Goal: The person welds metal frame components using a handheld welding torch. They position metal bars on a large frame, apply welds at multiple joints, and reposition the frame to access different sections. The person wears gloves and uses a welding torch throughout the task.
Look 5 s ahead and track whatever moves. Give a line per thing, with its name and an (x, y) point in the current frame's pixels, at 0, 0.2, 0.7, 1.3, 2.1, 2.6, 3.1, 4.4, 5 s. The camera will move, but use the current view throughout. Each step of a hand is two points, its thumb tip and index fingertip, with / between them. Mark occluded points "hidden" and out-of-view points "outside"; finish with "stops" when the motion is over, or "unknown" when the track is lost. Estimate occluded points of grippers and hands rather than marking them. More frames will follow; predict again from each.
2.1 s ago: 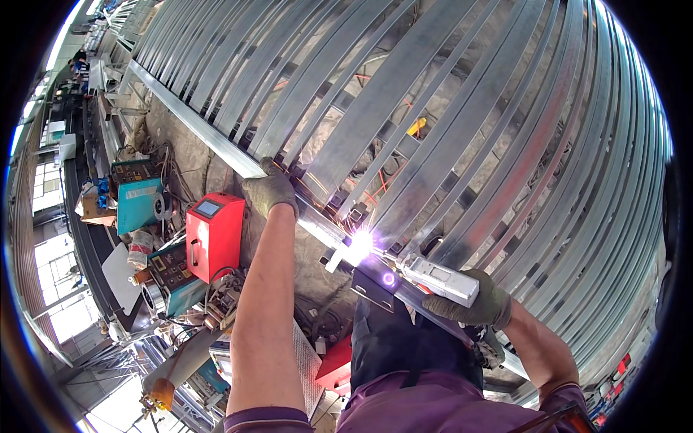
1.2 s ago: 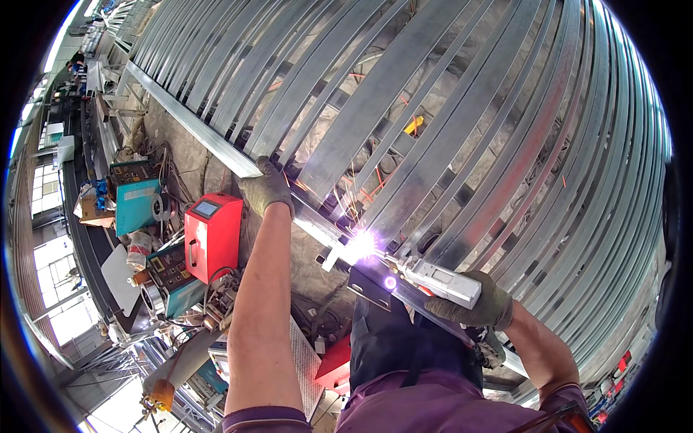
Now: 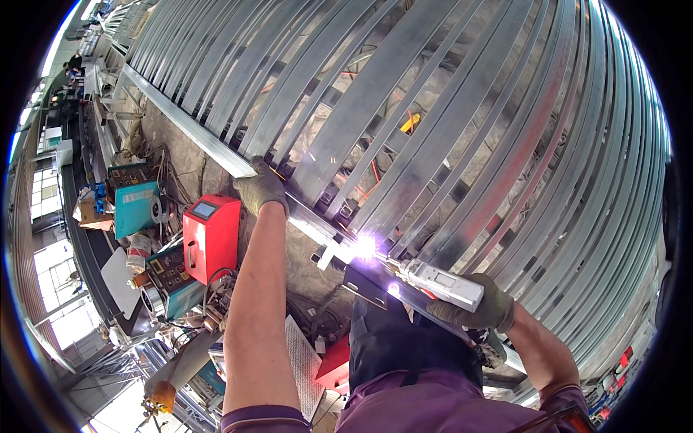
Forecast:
handheld welding torch: (443, 284) (444, 285) (447, 289) (445, 302) (571, 298) (613, 254) (478, 272) (452, 266) (453, 268)
left hand: (256, 156)/(246, 180) (256, 155)/(248, 179) (255, 156)/(247, 180) (255, 158)/(246, 182) (417, 356)/(428, 321) outside/(435, 426) outside outside/(466, 427) outside/(461, 427)
right hand: (435, 316)/(434, 294) (436, 317)/(435, 294) (438, 320)/(437, 298) (436, 330)/(441, 308) (527, 330)/(535, 301) (615, 252)/(597, 240) (487, 257)/(468, 267) (455, 253)/(441, 262) (455, 255)/(444, 266)

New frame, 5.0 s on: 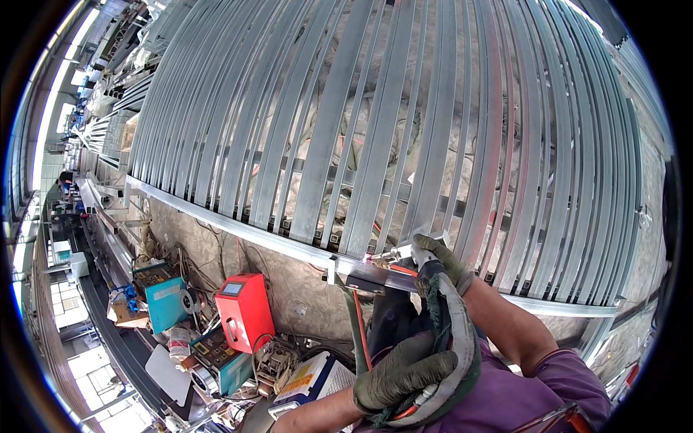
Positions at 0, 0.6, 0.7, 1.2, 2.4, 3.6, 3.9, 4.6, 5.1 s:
handheld welding torch: (422, 247) (423, 247) (423, 247) (422, 248) (472, 164) (505, 242) (501, 240) (501, 247) (501, 250)
left hand: (452, 362)/(461, 349) (454, 361)/(467, 347) (454, 363)/(467, 349) (455, 366)/(467, 354) (445, 336)/(444, 318) (293, 198)/(289, 201) (295, 198)/(286, 203) (298, 194)/(286, 198) (349, 208)/(333, 209)
right hand: (418, 236)/(416, 248) (419, 237)/(417, 251) (419, 237)/(418, 251) (419, 237)/(419, 250) (473, 166)/(466, 168) (484, 263)/(485, 252) (478, 263)/(481, 250) (479, 267)/(482, 253) (476, 271)/(477, 260)

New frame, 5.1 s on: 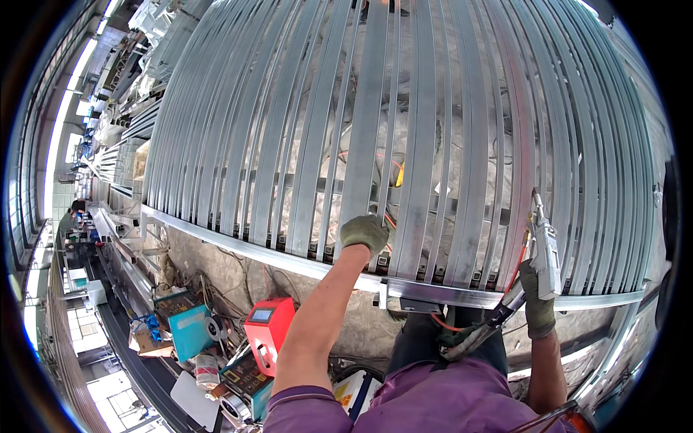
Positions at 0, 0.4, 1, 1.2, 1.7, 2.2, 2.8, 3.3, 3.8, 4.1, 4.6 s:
handheld welding torch: (547, 253) (550, 261) (552, 268) (551, 270) (547, 267) (500, 319) (581, 333) (614, 370) (610, 381) (625, 365) (642, 336)
left hand: (391, 227)/(373, 229) (385, 229)/(370, 228) (435, 236)/(412, 219) (436, 237)/(414, 221) (433, 239)/(405, 208) (427, 231)/(406, 215) (505, 361)/(504, 338) (569, 370)/(572, 360) (586, 372)/(584, 360) (607, 360)/(603, 350) (626, 354)/(621, 347)
right hand: (525, 277)/(524, 265) (528, 281)/(527, 273) (527, 286)/(528, 277) (526, 287)/(526, 278) (520, 295)/(517, 283) (479, 340)/(494, 314) (568, 356)/(579, 330) (615, 364)/(610, 361) (611, 374)/(608, 373) (626, 359)/(624, 357) (642, 336)/(639, 334)

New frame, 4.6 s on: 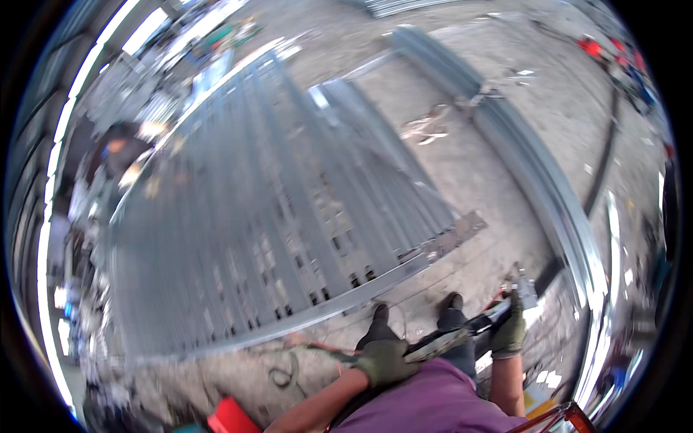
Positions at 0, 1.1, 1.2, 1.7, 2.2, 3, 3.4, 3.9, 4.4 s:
handheld welding torch: (524, 290) (539, 183) (519, 172) (460, 172) (475, 188) (470, 198) stops
left hand: (421, 364)/(409, 356) (477, 297)/(465, 293) (469, 298)/(457, 297) (394, 266)/(386, 271) (376, 244)/(367, 259) (409, 257)/(363, 251) (407, 260)/(364, 254) (389, 272)/(379, 278) (426, 284)/(435, 296)
right hand: (519, 293)/(510, 293) (526, 182)/(517, 184) (510, 182)/(502, 183) (451, 192)/(450, 191) (465, 203)/(466, 205) (458, 211)/(461, 213) stops

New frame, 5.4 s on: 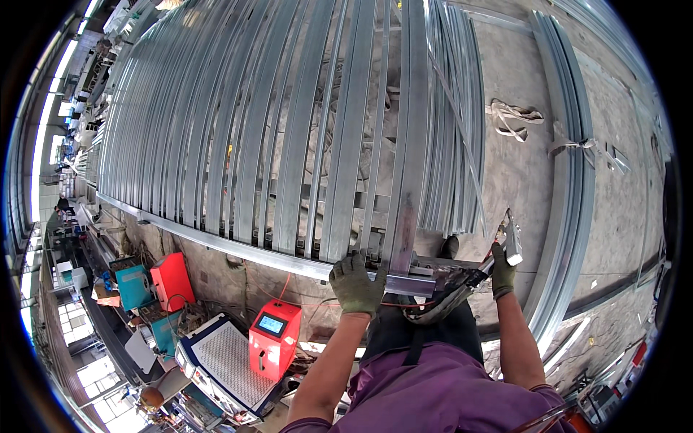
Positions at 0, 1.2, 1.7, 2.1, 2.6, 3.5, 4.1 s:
narrow steel bar: (380, 119) (385, 113) (382, 111) (386, 115) (387, 92) stops
left hand: (384, 266)/(356, 253) (383, 248)/(362, 243) (377, 216)/(363, 216) (378, 217)/(366, 216) (388, 228)/(371, 215) (325, 221)/(309, 220) (320, 236)/(309, 216)

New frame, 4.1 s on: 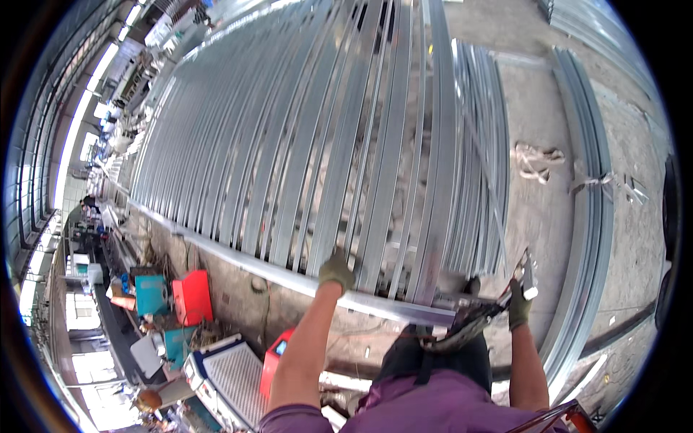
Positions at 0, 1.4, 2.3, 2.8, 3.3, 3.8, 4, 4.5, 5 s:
handheld welding torch: (528, 277) (524, 274) (528, 274) (530, 273) (534, 277) (544, 258) (571, 240) (605, 203) (488, 289)
left hand: (348, 268)/(339, 250) (344, 273)/(331, 249) (322, 275)/(306, 264) (303, 260)/(292, 252) (307, 253)/(303, 251) (355, 267)/(332, 253) (389, 268)/(355, 244) (406, 275)/(356, 242) (409, 275)/(357, 240)
right hand: (512, 283)/(516, 279) (508, 279)/(512, 276) (514, 277)/(517, 275) (515, 277)/(518, 273) (519, 280)/(523, 279) (527, 270)/(529, 263) (553, 252)/(551, 243) (595, 224)/(585, 218) (495, 310)/(487, 301)

